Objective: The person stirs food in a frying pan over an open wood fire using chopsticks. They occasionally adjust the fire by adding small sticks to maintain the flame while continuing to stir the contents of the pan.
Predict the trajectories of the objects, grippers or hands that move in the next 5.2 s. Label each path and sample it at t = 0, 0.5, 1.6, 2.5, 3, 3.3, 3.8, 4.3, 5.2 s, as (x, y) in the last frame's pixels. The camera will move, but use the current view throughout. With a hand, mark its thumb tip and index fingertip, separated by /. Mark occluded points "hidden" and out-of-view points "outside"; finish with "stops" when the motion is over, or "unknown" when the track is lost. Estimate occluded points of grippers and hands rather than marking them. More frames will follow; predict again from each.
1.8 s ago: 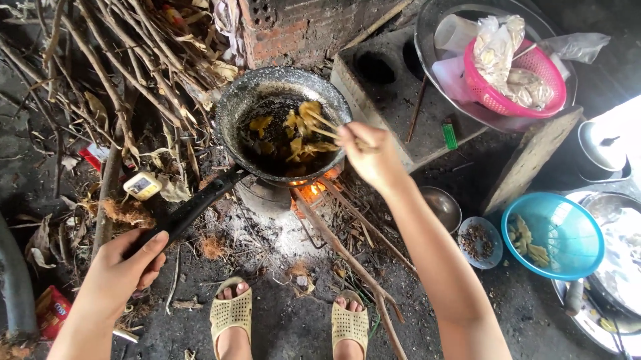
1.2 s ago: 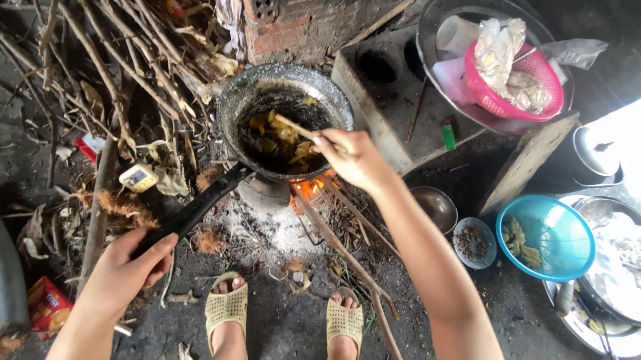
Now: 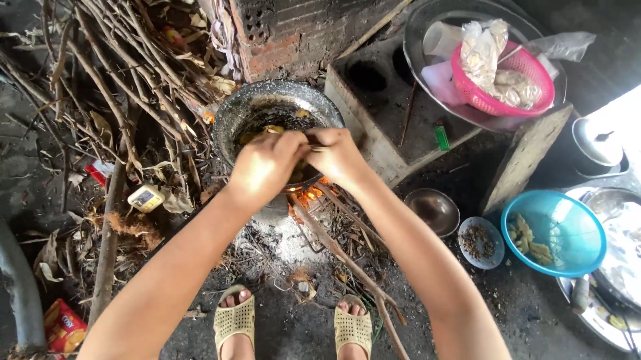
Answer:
wooden chopstick: (317, 148) (338, 157) (323, 145) (345, 153) (345, 150) (327, 139) (336, 145) (334, 147) (329, 159)
wooden chopstick: hidden (223, 142) (255, 138) (240, 150) (278, 159) (261, 144) (270, 145) (237, 148) (230, 164)
yellow fried food pieces: (270, 133) (278, 151) (293, 142) (298, 141) (294, 141) (286, 135) (293, 140) (285, 144) (284, 145)
left hand: (302, 148)/(303, 140) (200, 133)/(196, 129) (256, 142)/(251, 139) (239, 152)/(239, 150) (279, 171)/(274, 165) (262, 151)/(252, 151) (277, 148)/(270, 146) (238, 152)/(231, 156) (232, 171)/(227, 172)
right hand: (304, 149)/(307, 151) (341, 155)/(337, 158) (320, 147)/(324, 164) (340, 151)/(343, 167) (344, 146)/(343, 159) (327, 148)/(326, 145) (336, 145)/(333, 153) (331, 146)/(332, 157) (328, 155)/(324, 170)

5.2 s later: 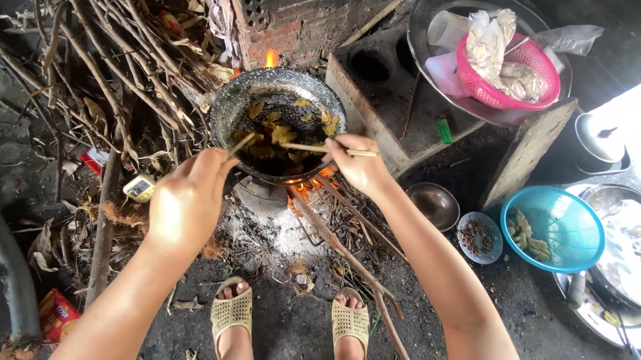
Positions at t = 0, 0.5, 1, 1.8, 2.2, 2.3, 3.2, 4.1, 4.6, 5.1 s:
wooden chopstick: (330, 150) (316, 160) (313, 170) (308, 147) (312, 124) (345, 124) (364, 112) (317, 108) (278, 114) (283, 150)
wooden chopstick: (228, 154) (260, 162) (286, 179) (311, 154) (313, 129) (345, 132) (366, 119) (317, 113) (276, 117) (285, 155)
yellow fried food pieces: (284, 135) (288, 129) (286, 129) (267, 126) (274, 131) (279, 130) (289, 123) (287, 128) (271, 131) (265, 129)
left hand: (230, 161)/(225, 162) (256, 168)/(256, 168) (280, 195)/(285, 184) (199, 252)/(215, 235) (220, 255)/(229, 245) (226, 253)/(230, 247) (229, 253)/(233, 249) (237, 256)/(238, 256) (234, 256)/(230, 257) (235, 256)/(232, 256)
right hand: (329, 146)/(325, 161) (319, 167)/(314, 164) (306, 177)/(311, 167) (306, 154)/(300, 147) (315, 134)/(311, 131) (344, 124)/(340, 127) (363, 104)/(360, 102) (316, 111)/(311, 115) (273, 116)/(271, 117) (267, 156)/(263, 154)

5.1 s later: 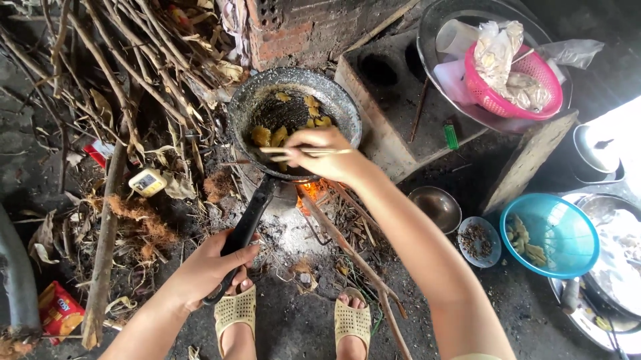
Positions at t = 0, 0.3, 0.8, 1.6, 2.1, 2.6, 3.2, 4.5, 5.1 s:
wooden chopstick: (306, 150) (289, 127) (303, 138) (284, 131) (277, 118) (286, 126) (277, 120) (276, 125) (295, 129)
wooden chopstick: (307, 155) (289, 132) (304, 142) (285, 135) (278, 121) (287, 130) (277, 124) (275, 128) (296, 132)
yellow fried food pieces: (289, 128) (297, 114) (296, 116) (312, 115) (309, 114) (317, 116) (319, 119) (324, 118) (315, 108)
left hand: (257, 252)/(252, 253) (257, 252)/(257, 249) (256, 249)/(260, 250) (257, 254)/(256, 246) (257, 253)/(255, 247) (257, 250)/(254, 238) (256, 252)/(252, 240) (258, 248)/(257, 243) (260, 249)/(259, 245)
right hand: (290, 155)/(286, 152) (275, 128)/(276, 126) (283, 136)/(294, 140) (267, 132)/(266, 137) (265, 116)/(271, 130) (269, 117)/(266, 129) (261, 112)/(267, 133) (268, 132)/(273, 141) (278, 124)/(272, 129)

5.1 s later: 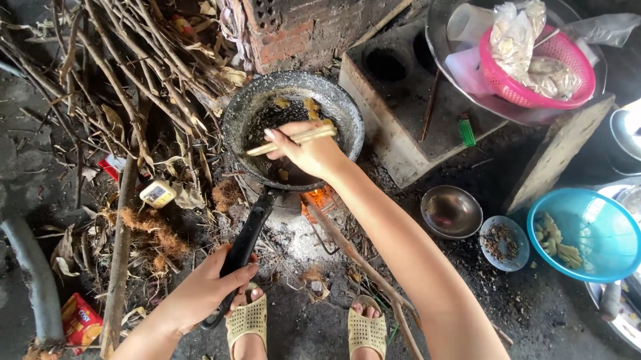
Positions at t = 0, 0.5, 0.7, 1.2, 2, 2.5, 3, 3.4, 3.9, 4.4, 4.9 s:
wooden chopstick: (290, 139) (286, 133) (278, 146) (283, 139) (283, 133) (282, 143) (282, 135) (284, 129) (285, 126) (324, 98) (378, 119)
wooden chopstick: (291, 143) (287, 137) (277, 150) (284, 143) (283, 137) (282, 146) (282, 139) (284, 134) (285, 130) (324, 101) (379, 122)
yellow fried food pieces: (311, 116) (317, 114) (322, 126) (322, 126) (320, 122) (317, 125) (316, 128) (315, 127) (290, 135) (300, 140) (301, 139)
right hand: (271, 136)/(267, 140) (267, 125)/(264, 140) (265, 139)/(261, 151) (262, 132)/(259, 148) (262, 125)/(264, 150) (264, 137)/(257, 138) (267, 134)/(262, 134) (268, 127)/(265, 125) (270, 126)/(267, 122) (323, 99)/(323, 116) (358, 118)/(363, 128)

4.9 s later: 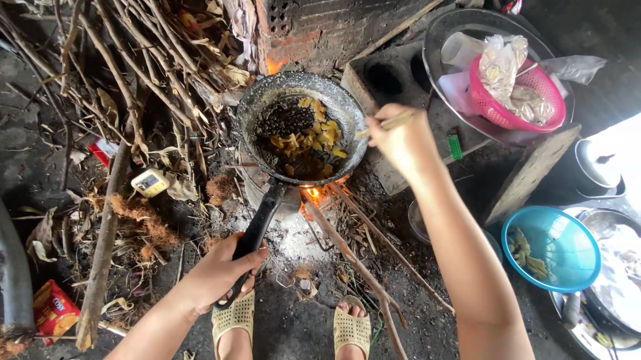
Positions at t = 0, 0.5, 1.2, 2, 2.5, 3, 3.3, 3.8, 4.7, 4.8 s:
wooden chopstick: (386, 124) (372, 130) (411, 141) (369, 138) (368, 155) (386, 131) (389, 127) (392, 140) (397, 165) (382, 168)
wooden chopstick: (387, 127) (373, 133) (411, 145) (370, 142) (370, 159) (386, 134) (390, 129) (348, 134) (266, 142) (265, 152)
yellow fried food pieces: (311, 138) (311, 138) (311, 138) (298, 137) (301, 138) (309, 137) (303, 144) (306, 116) (311, 151) (313, 151)
left hand: (267, 254)/(265, 253) (267, 256)/(261, 258) (251, 253)/(266, 251) (252, 254)/(256, 258) (252, 255)/(265, 254) (249, 253)/(265, 250) (248, 257)/(265, 252) (345, 167)/(361, 126) (254, 146)/(256, 141) (250, 151)/(253, 147)
right hand: (368, 121)/(371, 131) (362, 128)/(361, 146) (396, 128)/(389, 145) (359, 131)/(359, 149) (347, 148)/(335, 164) (368, 123)/(366, 131) (374, 119)/(378, 142) (312, 129)/(313, 144) (404, 165)/(397, 172) (388, 173)/(379, 171)

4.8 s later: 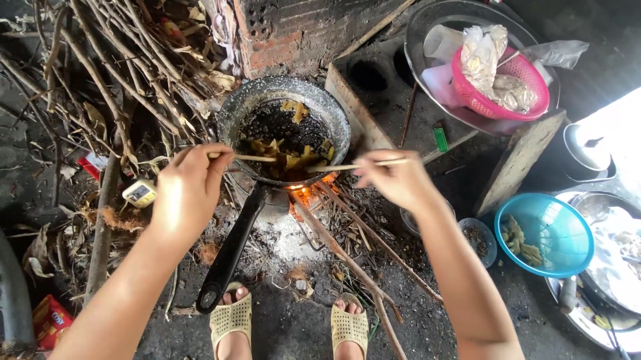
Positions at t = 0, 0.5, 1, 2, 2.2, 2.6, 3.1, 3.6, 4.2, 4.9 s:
wooden chopstick: (359, 166) (352, 126) (355, 151) (329, 149) (313, 143) (295, 115) (336, 126) (371, 150) (330, 157) (309, 170)
wooden chopstick: (240, 157) (214, 142) (220, 166) (232, 146) (203, 146) (206, 155) (227, 145) (225, 176) (229, 161) (230, 164)
yellow fried food pieces: (291, 153) (285, 140) (280, 140) (271, 143) (266, 144) (265, 126) (284, 135) (286, 154) (282, 155) (285, 150)
left hand: (225, 158)/(228, 153) (205, 145)/(208, 143) (191, 165)/(198, 164) (220, 147)/(225, 147) (185, 157)/(189, 153) (198, 168)/(200, 161) (221, 156)/(223, 150) (207, 184)/(209, 178) (213, 180)/(217, 173) (214, 180)/(219, 176)
right hand: (365, 170)/(357, 169) (347, 128)/(348, 131) (359, 140)/(357, 156) (337, 139)/(329, 147) (317, 144)/(314, 145) (294, 121)/(294, 122) (328, 130)/(332, 137) (384, 122)/(374, 149) (338, 162)/(333, 166) (315, 180)/(313, 180)

